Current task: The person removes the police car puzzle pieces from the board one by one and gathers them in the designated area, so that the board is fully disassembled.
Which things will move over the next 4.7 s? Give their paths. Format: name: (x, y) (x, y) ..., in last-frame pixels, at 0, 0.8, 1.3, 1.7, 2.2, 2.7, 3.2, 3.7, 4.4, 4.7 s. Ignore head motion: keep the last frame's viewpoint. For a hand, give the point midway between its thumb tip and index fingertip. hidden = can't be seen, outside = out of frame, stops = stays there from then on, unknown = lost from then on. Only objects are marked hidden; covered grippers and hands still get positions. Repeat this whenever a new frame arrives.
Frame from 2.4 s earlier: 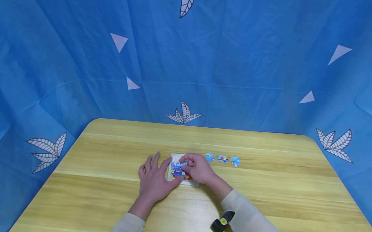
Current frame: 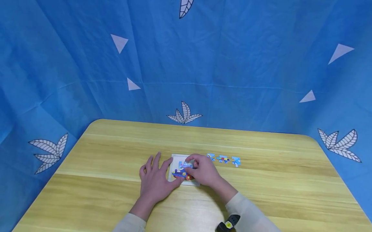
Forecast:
blue puzzle piece with cartoon eye and sky: (184, 166) (185, 166) (197, 169) (206, 169) (211, 169) (211, 169) (214, 170) stops
right hand: (186, 165) (187, 165) (199, 169) (208, 170) (213, 171) (212, 171) (205, 172) (191, 171) (187, 169) (187, 170)

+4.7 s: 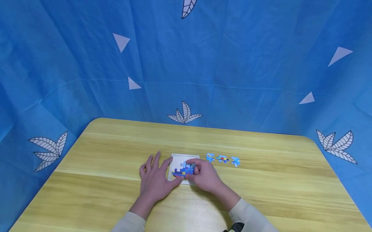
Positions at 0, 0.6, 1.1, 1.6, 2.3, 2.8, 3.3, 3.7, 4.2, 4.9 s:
blue puzzle piece with eye and yellow headlight: (185, 168) (185, 168) (184, 168) (185, 168) (184, 167) (184, 167) (184, 166) (184, 166) (183, 166) (191, 172)
right hand: (187, 169) (187, 169) (187, 169) (187, 169) (187, 169) (187, 169) (187, 169) (186, 167) (186, 169) (195, 176)

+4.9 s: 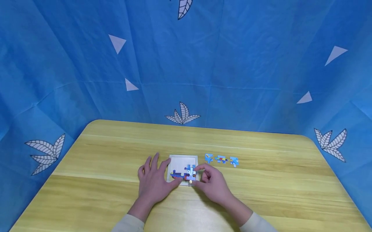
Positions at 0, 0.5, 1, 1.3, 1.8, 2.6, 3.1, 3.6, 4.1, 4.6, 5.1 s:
blue puzzle piece with eye and yellow headlight: (190, 173) (205, 176) (218, 175) (220, 175) (222, 173) stops
right hand: (194, 176) (208, 180) (221, 178) (223, 177) (225, 175) (225, 173) (226, 172) (217, 174) (206, 176) (195, 171) (194, 168)

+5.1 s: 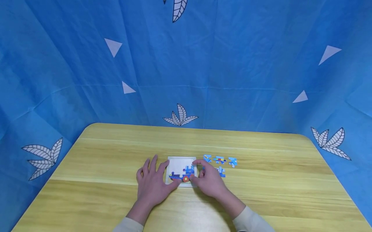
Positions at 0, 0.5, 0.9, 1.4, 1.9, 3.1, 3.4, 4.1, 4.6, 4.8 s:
blue puzzle piece with car side and rear: (189, 170) (189, 170) (189, 170) (189, 170) (189, 170) (189, 172) (191, 175) (216, 186) (230, 181) (232, 176)
right hand: (192, 170) (192, 171) (192, 171) (192, 171) (193, 172) (193, 173) (195, 176) (219, 187) (233, 182) (235, 177)

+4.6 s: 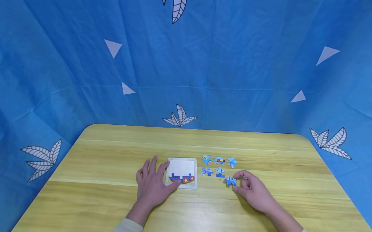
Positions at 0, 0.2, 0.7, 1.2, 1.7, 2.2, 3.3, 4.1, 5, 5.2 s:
blue puzzle piece with car side and rear: (230, 181) (232, 177) stops
right hand: (233, 182) (235, 178) (236, 174) (237, 174) (236, 176) (225, 179) (184, 172) (178, 174) stops

